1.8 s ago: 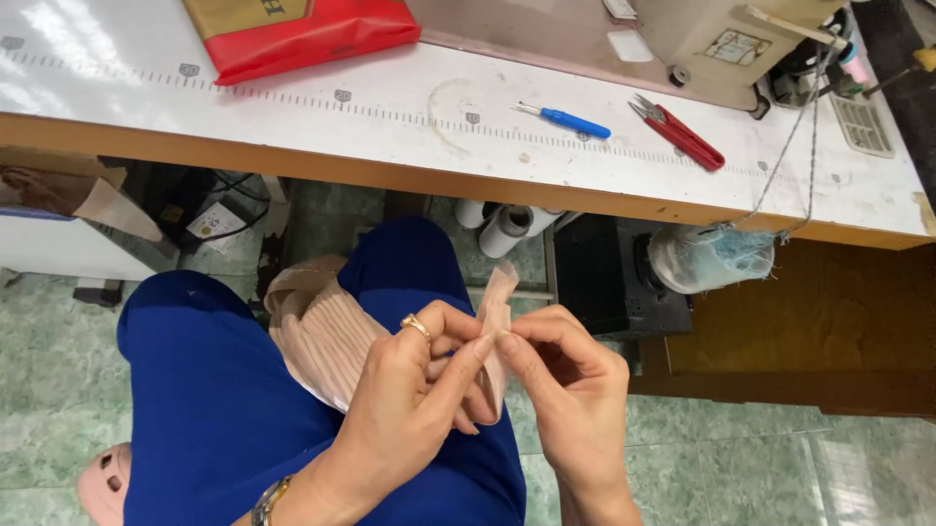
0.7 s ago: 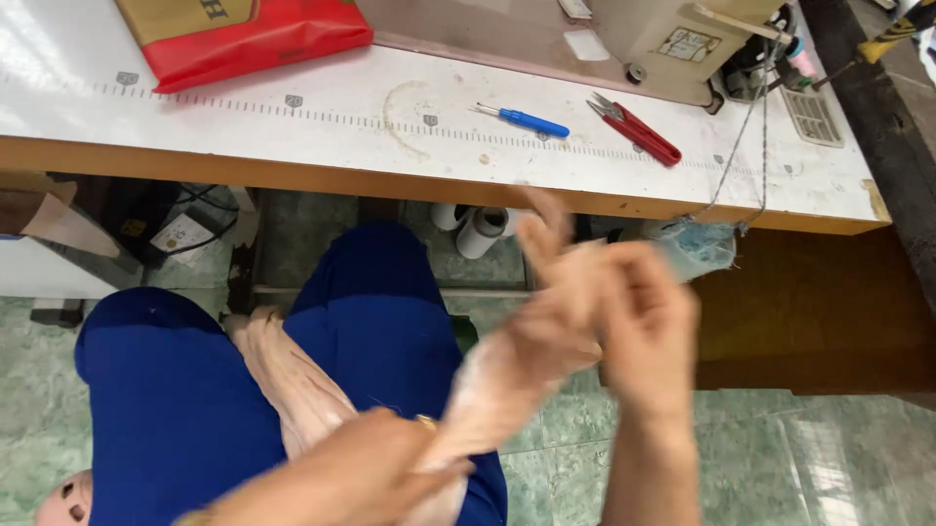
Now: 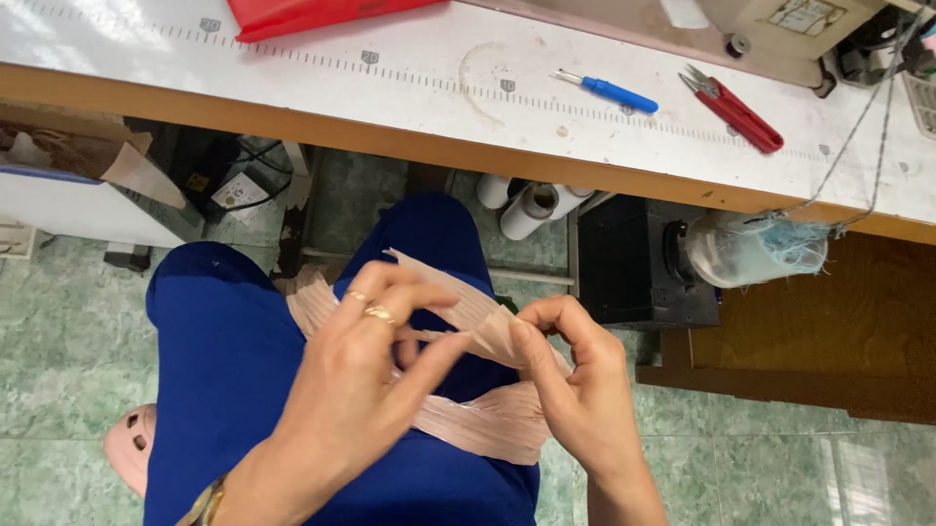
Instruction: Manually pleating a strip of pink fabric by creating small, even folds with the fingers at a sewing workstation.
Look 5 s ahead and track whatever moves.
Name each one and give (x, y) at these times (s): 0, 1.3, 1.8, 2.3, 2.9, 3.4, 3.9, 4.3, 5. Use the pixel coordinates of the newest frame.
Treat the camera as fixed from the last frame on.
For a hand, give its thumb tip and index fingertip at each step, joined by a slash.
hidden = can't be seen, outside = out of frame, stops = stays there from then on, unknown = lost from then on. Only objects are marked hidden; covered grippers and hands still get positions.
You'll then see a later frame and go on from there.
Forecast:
pink pleated fabric strip: (497, 416) (490, 419) (487, 421) (490, 408) (483, 412) (485, 413) (479, 412) (520, 389) (521, 401)
left hand: (464, 341)/(456, 314) (481, 342)/(488, 349) (483, 346)/(483, 363) (470, 330)/(480, 339) (440, 317)/(449, 330) (451, 334)/(449, 354) (460, 342)/(442, 365) (447, 348)/(432, 369) (475, 343)/(466, 346)
right hand: (519, 326)/(519, 342) (497, 340)/(494, 333) (504, 338)/(507, 349) (520, 348)/(524, 349) (476, 344)/(483, 326) (486, 341)/(485, 338) (485, 334)/(487, 346) (579, 306)/(571, 315) (539, 336)/(540, 346)

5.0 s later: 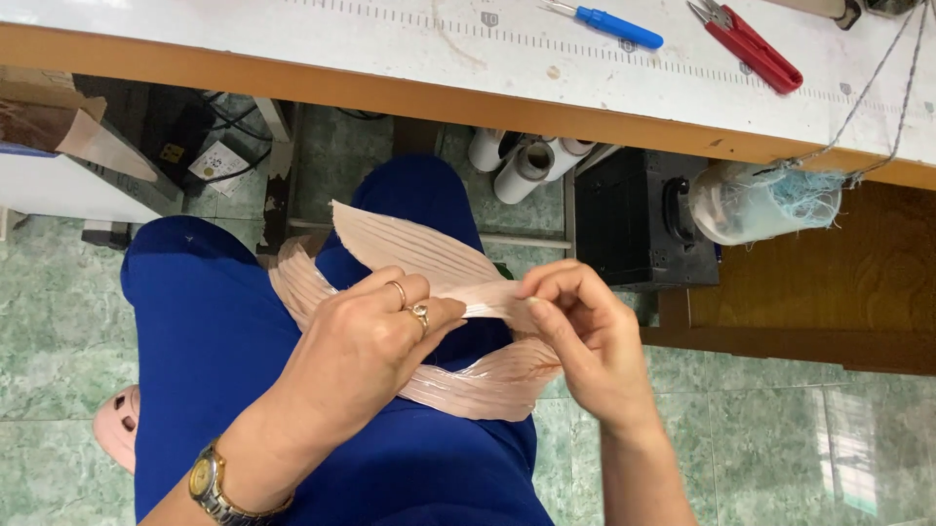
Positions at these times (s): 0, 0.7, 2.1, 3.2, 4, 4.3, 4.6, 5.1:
pink pleated fabric strip: (512, 373) (477, 379) (460, 391) (536, 337) (499, 373) (535, 315) (490, 375) (505, 360)
left hand: (460, 312)/(451, 316) (404, 252)/(393, 255) (429, 263)/(432, 288) (464, 293)/(465, 311) (487, 302)/(478, 324) (440, 257)/(443, 256) (487, 277)/(492, 271) (477, 278)/(478, 276)
right hand: (530, 302)/(531, 313) (480, 313)/(490, 293) (477, 296)/(468, 295) (616, 254)/(604, 268) (531, 291)/(531, 307) (571, 273)/(574, 287) (491, 291)/(483, 284) (515, 276)/(508, 280)

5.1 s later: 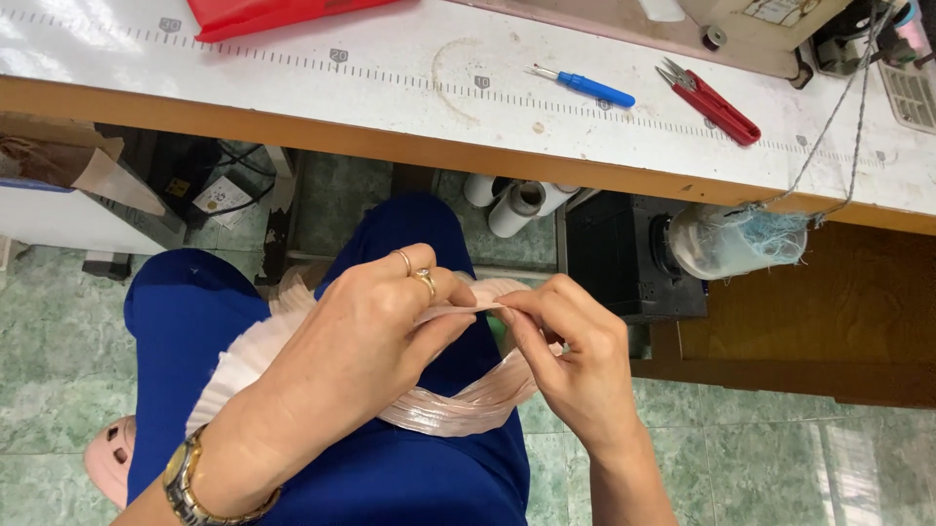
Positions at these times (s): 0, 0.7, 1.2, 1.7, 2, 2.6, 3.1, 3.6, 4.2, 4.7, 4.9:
pink pleated fabric strip: (494, 387) (476, 395) (494, 293) (481, 301) (468, 286) (455, 284) (447, 285) (470, 295) (456, 279) (440, 275) (440, 276)
left hand: (469, 310)/(470, 308) (439, 312)/(434, 331) (432, 307)/(407, 335) (458, 325)/(462, 304) (445, 314)/(448, 310) (431, 302)/(435, 312) (451, 307)/(465, 339) (461, 329)/(466, 332) (427, 288)/(418, 308) (427, 312)/(432, 319) (425, 308)/(420, 336)
right hand: (504, 309)/(497, 312) (474, 320)/(471, 306) (575, 285)/(566, 295) (507, 320)/(508, 332) (510, 304)/(510, 315) (477, 312)/(471, 315) (469, 320)/(466, 311) (560, 287)/(551, 298) (504, 314)/(503, 305) (480, 315)/(471, 314) (479, 316)/(470, 313)

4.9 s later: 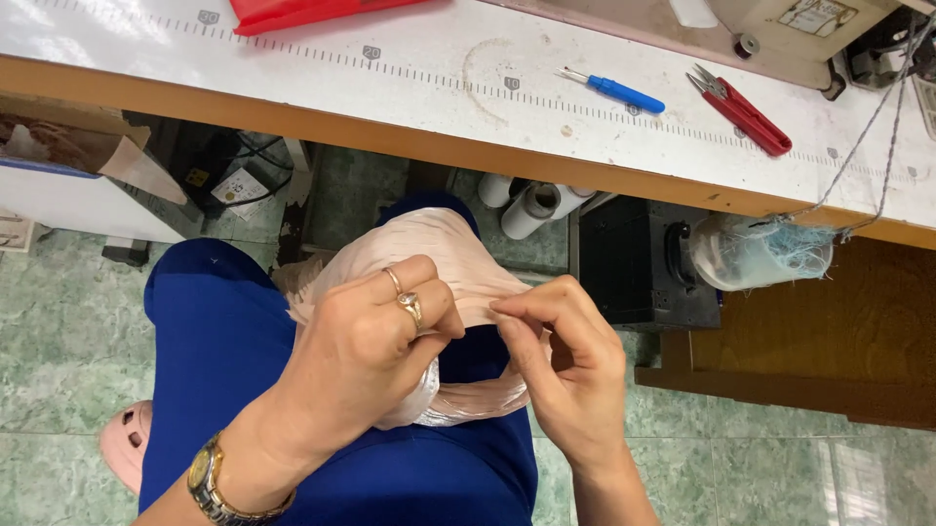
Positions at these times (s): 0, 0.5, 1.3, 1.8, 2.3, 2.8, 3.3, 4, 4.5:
pink pleated fabric strip: (465, 275) (466, 277) (464, 282) (478, 286) (484, 294) (479, 296) (473, 307) (455, 291) (471, 304)
left hand: (448, 306)/(443, 334) (457, 328)/(448, 352) (450, 319)/(429, 345) (431, 316)/(431, 342) (467, 321)/(464, 315) (462, 324)/(433, 327) (440, 303)/(443, 298) (444, 313)/(445, 342) (453, 313)/(454, 332)
right hand: (502, 317)/(494, 313) (511, 310)/(507, 322) (536, 297)/(528, 316) (540, 301)/(535, 315) (539, 315)/(541, 326) (513, 327)/(509, 329) (554, 300)/(550, 311) (507, 313)/(501, 328) (526, 310)/(523, 321)

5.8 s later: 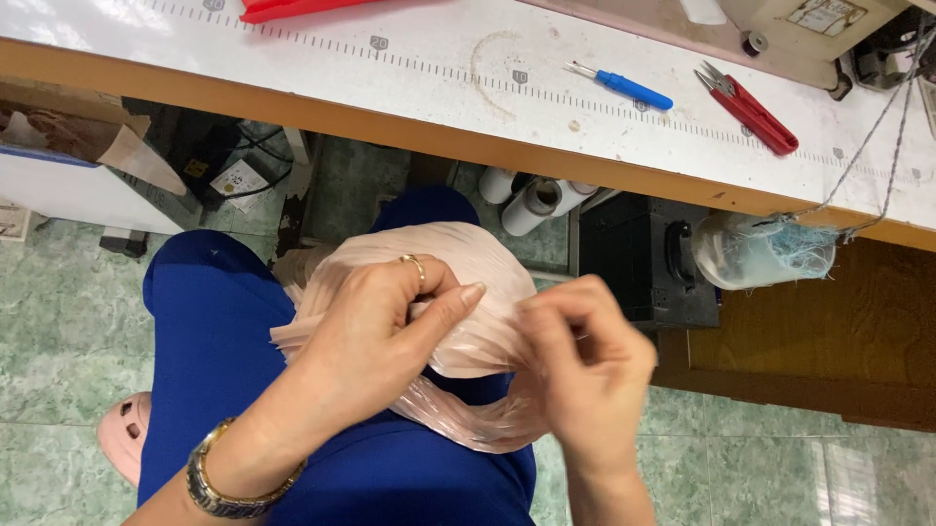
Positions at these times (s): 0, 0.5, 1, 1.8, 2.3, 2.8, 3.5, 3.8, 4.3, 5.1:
pink pleated fabric strip: (490, 310) (485, 283) (474, 287) (451, 257) (430, 246) (438, 249) (442, 244) (451, 259) (438, 254) (433, 249)
left hand: (478, 288)/(424, 335) (476, 284)/(475, 305) (469, 255)/(468, 268) (447, 275)/(433, 302) (449, 298)/(433, 301) (447, 288)/(431, 315) (466, 313)/(466, 304) (439, 283)/(438, 271) (448, 286)/(454, 299) (473, 293)/(458, 335)
right hand: (533, 306)/(522, 318) (541, 325)/(537, 338) (531, 418)/(478, 380) (504, 298)/(503, 312) (497, 301)/(487, 299) (493, 301)/(480, 300) (557, 278)/(552, 289) (584, 287)/(578, 289) (479, 313)/(487, 299) (483, 318)/(482, 311)

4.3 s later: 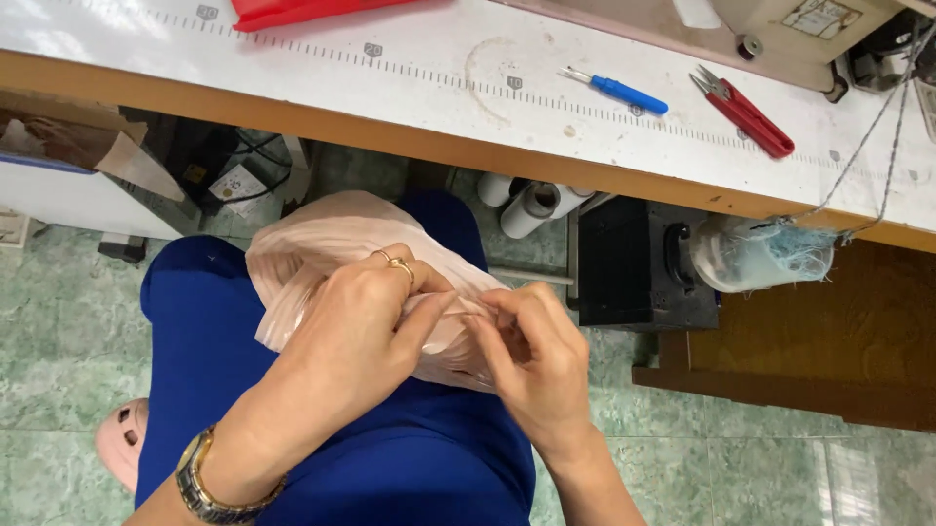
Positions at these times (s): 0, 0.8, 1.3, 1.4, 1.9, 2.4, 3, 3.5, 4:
pink pleated fabric strip: (431, 260) (425, 256) (468, 298) (470, 304) (476, 279) (463, 388) (425, 365) (430, 371) (429, 380)
left hand: (441, 292)/(447, 305) (466, 299)/(452, 341) (488, 325)/(482, 330) (478, 307)/(479, 316) (458, 230)/(445, 247) (387, 265)/(387, 299) (434, 304)/(431, 323) (406, 318)/(424, 328) (431, 311)/(423, 338)
right hand: (473, 319)/(481, 305) (476, 324)/(475, 318) (562, 323)/(555, 336) (527, 338)/(523, 347) (447, 384)/(424, 343) (722, 383)/(704, 408) (467, 320)/(456, 311) (484, 316)/(473, 314) (462, 324)/(462, 329)

